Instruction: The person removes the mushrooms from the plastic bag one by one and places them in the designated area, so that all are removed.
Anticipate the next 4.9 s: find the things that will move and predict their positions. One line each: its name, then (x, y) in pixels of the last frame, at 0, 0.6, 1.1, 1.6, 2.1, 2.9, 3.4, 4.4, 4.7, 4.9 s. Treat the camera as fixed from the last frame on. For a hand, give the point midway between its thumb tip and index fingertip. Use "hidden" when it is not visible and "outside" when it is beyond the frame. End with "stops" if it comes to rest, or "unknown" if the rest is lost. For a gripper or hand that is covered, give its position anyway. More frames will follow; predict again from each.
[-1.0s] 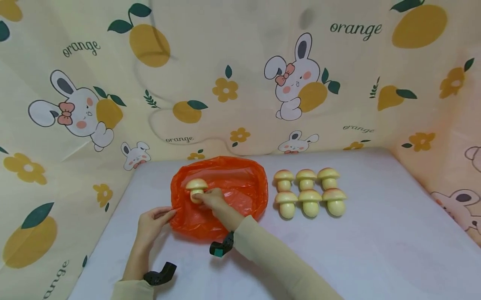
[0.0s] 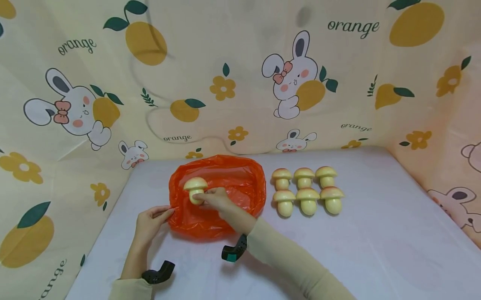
yellow toy mushroom with reddish cap: (195, 189) (199, 189) (204, 190) (212, 191) (219, 194) (234, 199) (240, 196) (260, 206) (265, 207) (266, 210)
right hand: (201, 195) (206, 196) (211, 197) (218, 198) (228, 200) (243, 206) (249, 203) (268, 214) (273, 216) (274, 220)

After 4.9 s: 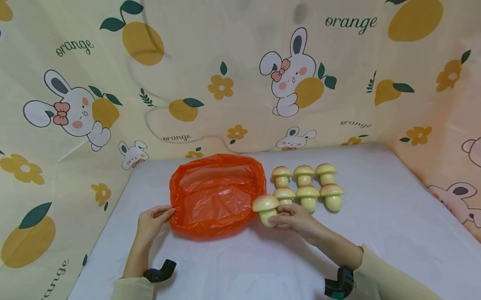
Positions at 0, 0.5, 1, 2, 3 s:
yellow toy mushroom with reddish cap: (266, 208) (272, 214) (278, 220) (287, 224) hidden
right hand: (274, 218) (280, 224) (285, 228) (294, 233) unknown

